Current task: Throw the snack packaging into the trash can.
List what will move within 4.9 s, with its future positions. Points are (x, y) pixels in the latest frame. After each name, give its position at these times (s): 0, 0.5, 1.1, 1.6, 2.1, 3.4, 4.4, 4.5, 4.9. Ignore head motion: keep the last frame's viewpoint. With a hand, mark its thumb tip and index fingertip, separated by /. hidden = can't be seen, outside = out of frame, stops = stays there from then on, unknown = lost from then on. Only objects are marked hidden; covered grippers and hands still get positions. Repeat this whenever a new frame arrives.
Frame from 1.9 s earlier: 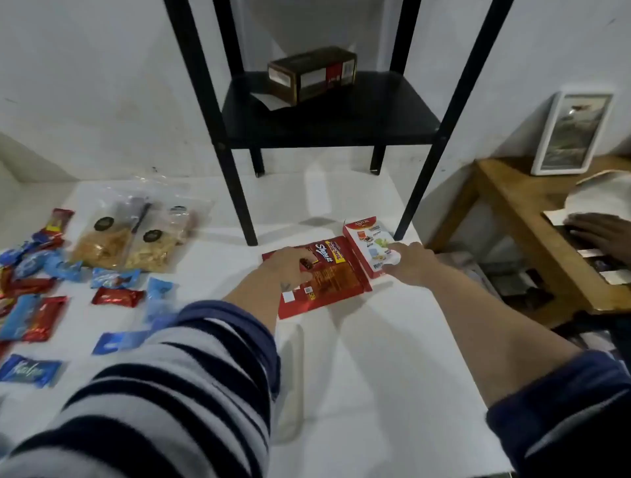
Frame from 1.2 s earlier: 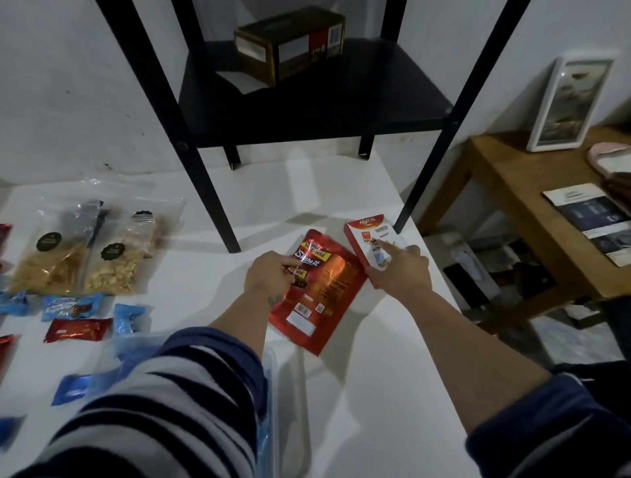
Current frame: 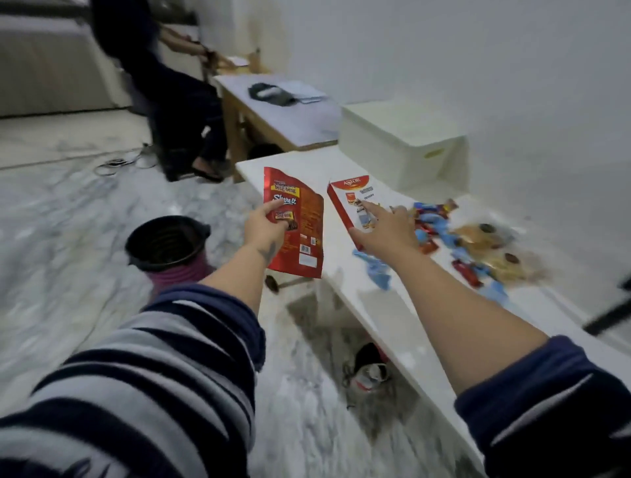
red Share It snack pouch: (294, 223) (159, 199) (145, 193) (153, 218) (153, 217) hidden hidden hidden hidden
red and white Astor box: (357, 208) (234, 197) (195, 217) (186, 249) (187, 258) stops
left hand: (286, 219)/(282, 198) (154, 203)/(154, 188) (141, 197)/(140, 190) (150, 223)/(150, 221) (157, 204)/(157, 204) (407, 182)/(421, 188) outside outside outside
right hand: (350, 227)/(364, 198) (215, 190)/(224, 175) (170, 190)/(177, 183) (161, 217)/(175, 215) (170, 203)/(179, 203) (406, 194)/(425, 201) outside outside outside

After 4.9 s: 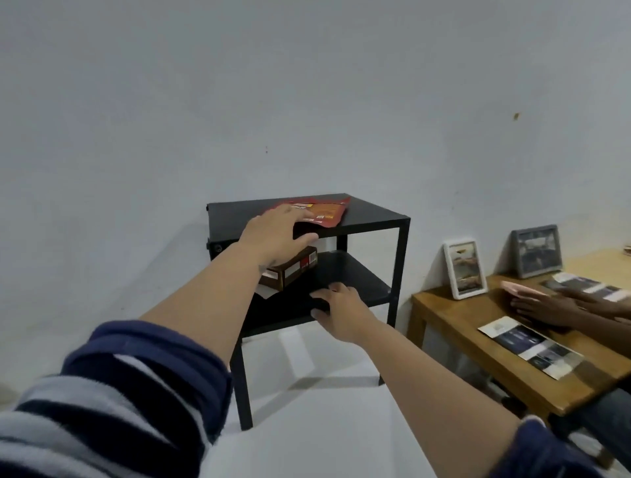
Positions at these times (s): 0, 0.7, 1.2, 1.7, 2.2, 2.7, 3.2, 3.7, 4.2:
red Share It snack pouch: (314, 211) (303, 212) (304, 211) (301, 216) (177, 244) hidden hidden hidden hidden
brown Nextar box: (291, 267) (294, 259) (301, 271) (306, 285) (283, 332) outside hidden hidden hidden
left hand: (318, 232)/(313, 210) (307, 229)/(305, 212) (306, 230)/(304, 212) (285, 241)/(299, 224) (88, 246)/(113, 192) unknown
right hand: (313, 309)/(311, 290) (288, 289)/(279, 262) (300, 285)/(284, 250) (313, 292)/(300, 257) (272, 356)/(262, 288) outside unknown

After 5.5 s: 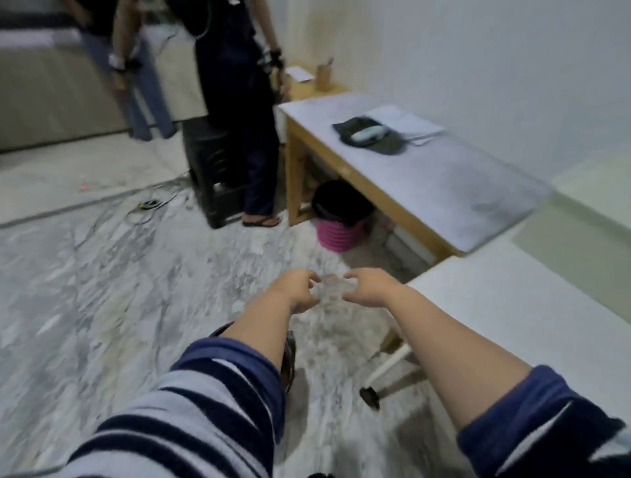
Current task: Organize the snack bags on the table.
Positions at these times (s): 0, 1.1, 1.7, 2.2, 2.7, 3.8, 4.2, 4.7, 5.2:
left hand: (321, 296)/(319, 278) outside outside outside outside outside outside outside outside
right hand: (339, 294)/(343, 273) outside outside outside outside outside outside outside outside

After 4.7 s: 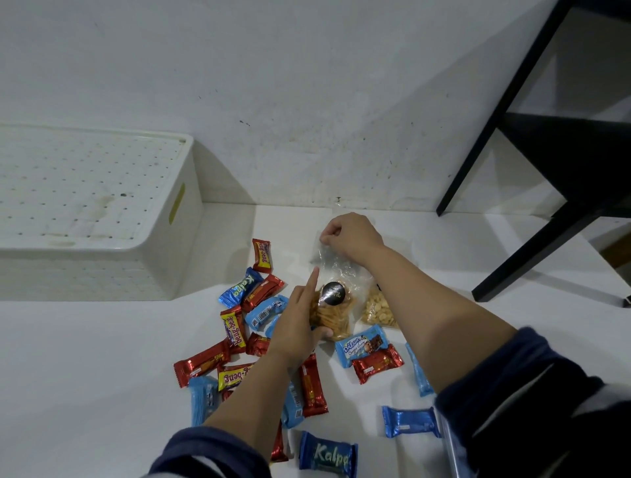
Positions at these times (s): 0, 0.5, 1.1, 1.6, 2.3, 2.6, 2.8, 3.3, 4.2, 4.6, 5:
clear bag of orange snack sticks: (333, 298) (335, 295) (339, 299) (332, 295) (255, 189) (243, 196) stops
clear bag of dark snacks: (332, 254) (332, 254) (332, 254) (332, 254) (332, 254) (332, 254) (332, 254) (332, 254) (336, 272) (338, 305) (345, 320)
left hand: (332, 330)/(314, 266) (338, 320)/(322, 267) (344, 255)/(344, 259) (328, 307)/(321, 268) (250, 265)/(231, 244) (255, 265)/(231, 243) (254, 268)/(231, 244) (298, 242)/(283, 227) (342, 287)/(316, 242) (339, 327)/(314, 270) (339, 341)/(322, 282)
right hand: (323, 239)/(321, 241) (368, 250)/(355, 250) (353, 250)/(349, 255) (345, 300)/(342, 269) (270, 192)/(263, 158) (257, 199)/(252, 170) (257, 198)/(253, 167) (338, 210)/(330, 203) (362, 226)/(360, 224) (385, 254)/(369, 254) (374, 271)/(371, 269)

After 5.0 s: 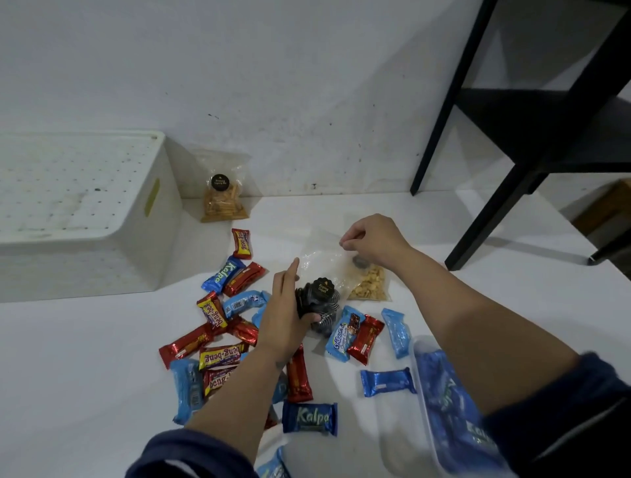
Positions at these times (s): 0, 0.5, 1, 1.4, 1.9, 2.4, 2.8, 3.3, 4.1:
clear bag of dark snacks: (321, 294) (323, 296) (322, 298) (318, 294) (321, 293) (323, 293) (320, 290) (314, 278) (258, 185)
left hand: (316, 313)/(296, 259) (317, 316)/(297, 259) (317, 316)/(299, 259) (315, 312)/(294, 257) (316, 312)/(296, 257) (322, 245)/(324, 254) (321, 248)/(319, 248) (313, 294)/(300, 256) (280, 270)/(255, 244)
right hand: (343, 243)/(341, 243) (324, 243)/(325, 239) (317, 240)/(318, 244) (355, 252)/(346, 253) (368, 256)/(359, 253) (342, 253)/(339, 254) (337, 236)/(334, 240) (322, 292)/(325, 247) (276, 196)/(266, 158)

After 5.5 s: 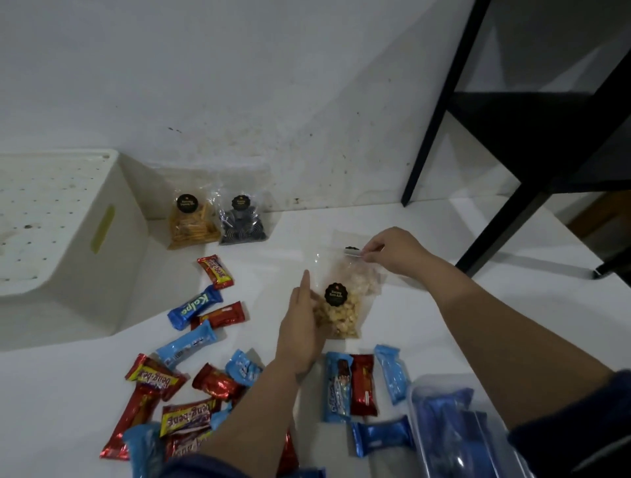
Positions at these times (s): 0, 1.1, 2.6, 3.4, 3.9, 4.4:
clear bag of pale yellow snacks: (338, 299) (328, 331) (331, 327) (330, 332) (331, 330) (320, 305)
left hand: (337, 312)/(322, 277) (309, 343)/(308, 287) (308, 338)/(309, 281) (323, 278)/(322, 284) (324, 294)/(321, 284) (300, 295)/(288, 279)
right hand: (363, 255)/(361, 254) (344, 280)/(340, 278) (366, 281)/(352, 281) (347, 293)/(336, 289) (340, 266)/(337, 270) (336, 310)/(330, 273)

